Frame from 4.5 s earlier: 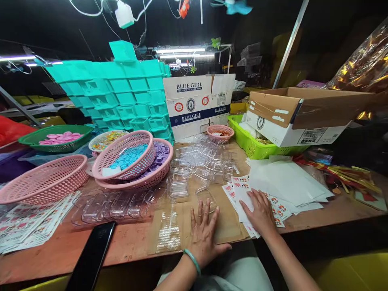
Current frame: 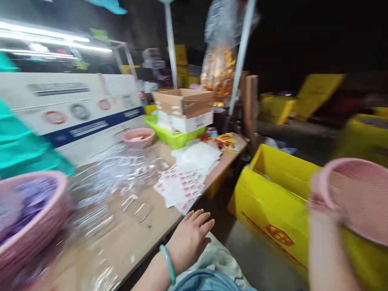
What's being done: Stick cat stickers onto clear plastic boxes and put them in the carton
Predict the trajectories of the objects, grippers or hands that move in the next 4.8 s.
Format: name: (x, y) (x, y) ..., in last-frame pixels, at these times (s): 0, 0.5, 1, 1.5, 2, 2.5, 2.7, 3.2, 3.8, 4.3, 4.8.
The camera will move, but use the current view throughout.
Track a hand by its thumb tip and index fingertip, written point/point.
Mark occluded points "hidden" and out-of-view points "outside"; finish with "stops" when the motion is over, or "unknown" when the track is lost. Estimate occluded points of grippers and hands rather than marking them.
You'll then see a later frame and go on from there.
cat sticker sheet: (180, 190) (180, 190) (180, 190) (177, 195) (176, 204) (176, 200) (176, 196) (174, 184) (145, 188) (125, 193) (125, 193)
small cat sticker: hidden hidden hidden hidden hidden hidden hidden (171, 170) (166, 174) (162, 179) (136, 205)
left hand: (206, 239)/(214, 224) (130, 219)/(114, 209) (143, 212)/(126, 199) (157, 201)/(156, 199) (163, 194)/(166, 193) (165, 192)/(168, 193) (166, 191)/(169, 190) (168, 183)/(171, 180) (144, 194)/(149, 193) (126, 219)/(136, 197) (133, 222)/(134, 206)

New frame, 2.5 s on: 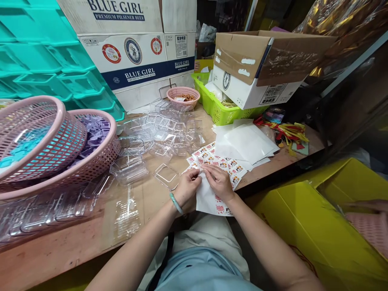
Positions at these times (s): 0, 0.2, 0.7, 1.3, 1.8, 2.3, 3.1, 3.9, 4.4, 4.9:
cat sticker sheet: (213, 192) (215, 189) (218, 175) (193, 185) (169, 194) stops
clear plastic box: (167, 175) (167, 175) (167, 175) (167, 175) (170, 177) (173, 188) (174, 191) (173, 191) (178, 189) (177, 191)
small cat sticker: hidden hidden (215, 153) (211, 159) (206, 164) (173, 183) (165, 192) (169, 191) (174, 190) (176, 192)
left hand: (203, 177)/(205, 179) (204, 175)/(208, 176) (207, 166)/(211, 164) (183, 175)/(188, 173) (161, 186)/(173, 169) (167, 196)/(170, 177) (169, 207)/(174, 180) (170, 206)/(175, 181) (169, 195)/(173, 183) (171, 199)/(173, 185)
right hand: (206, 172)/(200, 167) (205, 171)/(202, 165) (222, 148)/(220, 148) (192, 185)/(194, 164) (207, 162)/(210, 161) (174, 178)/(176, 178) (165, 190)/(172, 192) (168, 187)/(174, 192) (184, 181)/(187, 178) (181, 184)/(181, 180)

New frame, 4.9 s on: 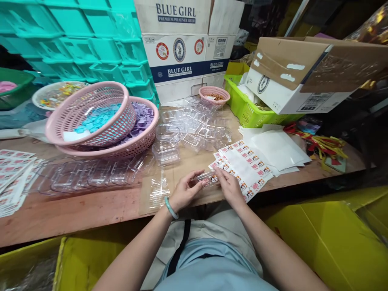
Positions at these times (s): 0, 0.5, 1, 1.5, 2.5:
pink plastic basket: hidden hidden outside outside (320, 157)
cat sticker sheet: (239, 172) (239, 172) (243, 173) (247, 169) (241, 174)
clear plastic box: (207, 179) (155, 177) (159, 177) (159, 177) hidden
left hand: (207, 183)/(206, 173) (153, 190)/(154, 176) (231, 162)/(227, 158) (227, 156)/(220, 146) (279, 153)/(271, 151)
right hand: (216, 172)/(212, 170) (190, 181)/(186, 172) (233, 163)/(229, 162) (249, 175)/(252, 162) outside/(381, 164)

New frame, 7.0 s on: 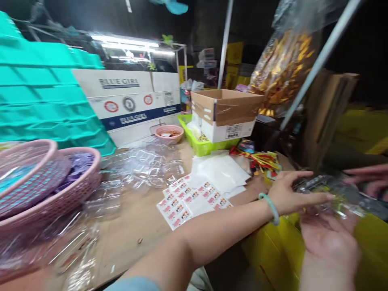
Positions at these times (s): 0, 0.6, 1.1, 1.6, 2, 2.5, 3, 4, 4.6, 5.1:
cat sticker sheet: (185, 204) (185, 204) (182, 211) (178, 210) (158, 221) (149, 237) (151, 241) (156, 234) (150, 233) (150, 235)
bunch of clear plastic boxes: (327, 196) (161, 142) (153, 146) stops
left hand: (331, 199)/(312, 175) (158, 140)/(154, 136) (147, 212)/(154, 206) (163, 203)/(166, 199) (148, 202)/(151, 202) (141, 210)/(150, 207) (145, 209)/(151, 209) (146, 204)/(149, 206) (138, 204)/(149, 206) (141, 211)/(147, 213)
right hand: (299, 201)/(323, 186) (161, 143)/(165, 140) (199, 225)/(197, 190) (189, 236)/(173, 219) (149, 249)/(145, 232) (149, 209)/(146, 200) (151, 207)/(143, 201) (158, 192)/(157, 190) (146, 210)/(141, 200) (146, 208)/(145, 207)

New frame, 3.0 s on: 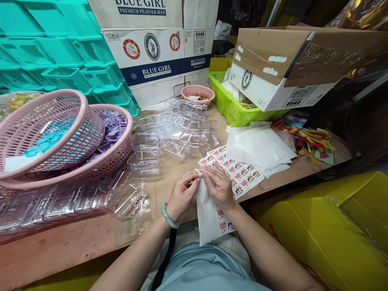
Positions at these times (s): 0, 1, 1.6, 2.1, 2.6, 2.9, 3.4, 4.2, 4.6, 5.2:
cat sticker sheet: (213, 209) (210, 200) (204, 199) (200, 200) (197, 200) stops
clear plastic box: hidden hidden hidden hidden hidden hidden (145, 130) (193, 184) (193, 184) (190, 185)
small cat sticker: hidden hidden hidden (196, 178) (208, 167) (201, 172) (215, 147) (210, 155) (195, 183) (190, 185)
left hand: (203, 179)/(207, 178) (200, 173)/(199, 174) (195, 172)/(203, 175) (197, 180)/(200, 181) (137, 197)/(135, 189) (135, 152)/(139, 142) (142, 137)/(141, 139) (183, 182)/(185, 173) (179, 181)/(183, 176) (178, 179)/(183, 177)
right hand: (205, 176)/(197, 170) (208, 161)/(204, 159) (200, 179)/(196, 169) (200, 177)/(198, 176) (212, 169)/(214, 164) (202, 174)/(204, 167) (196, 174)/(217, 146) (208, 179)/(213, 153) (200, 178)/(201, 179) (196, 182)/(196, 181)

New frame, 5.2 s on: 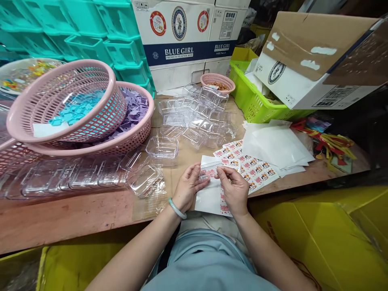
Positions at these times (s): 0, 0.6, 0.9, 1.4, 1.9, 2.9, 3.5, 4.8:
clear plastic box: (210, 173) (210, 172) (210, 172) (209, 172) (210, 173) (213, 170) (166, 198) hidden
left hand: (200, 166)/(201, 165) (200, 166)/(201, 165) (200, 166)/(201, 165) (200, 166)/(201, 165) (208, 171)/(200, 165) (209, 172)/(201, 166) (154, 209)/(143, 186) unknown
right hand: (219, 170)/(218, 169) (218, 170)/(217, 170) (218, 171)/(216, 170) (217, 170)/(215, 169) (217, 171)/(215, 169) (217, 169)/(223, 158) (172, 206)/(166, 179) (84, 247)/(74, 227)

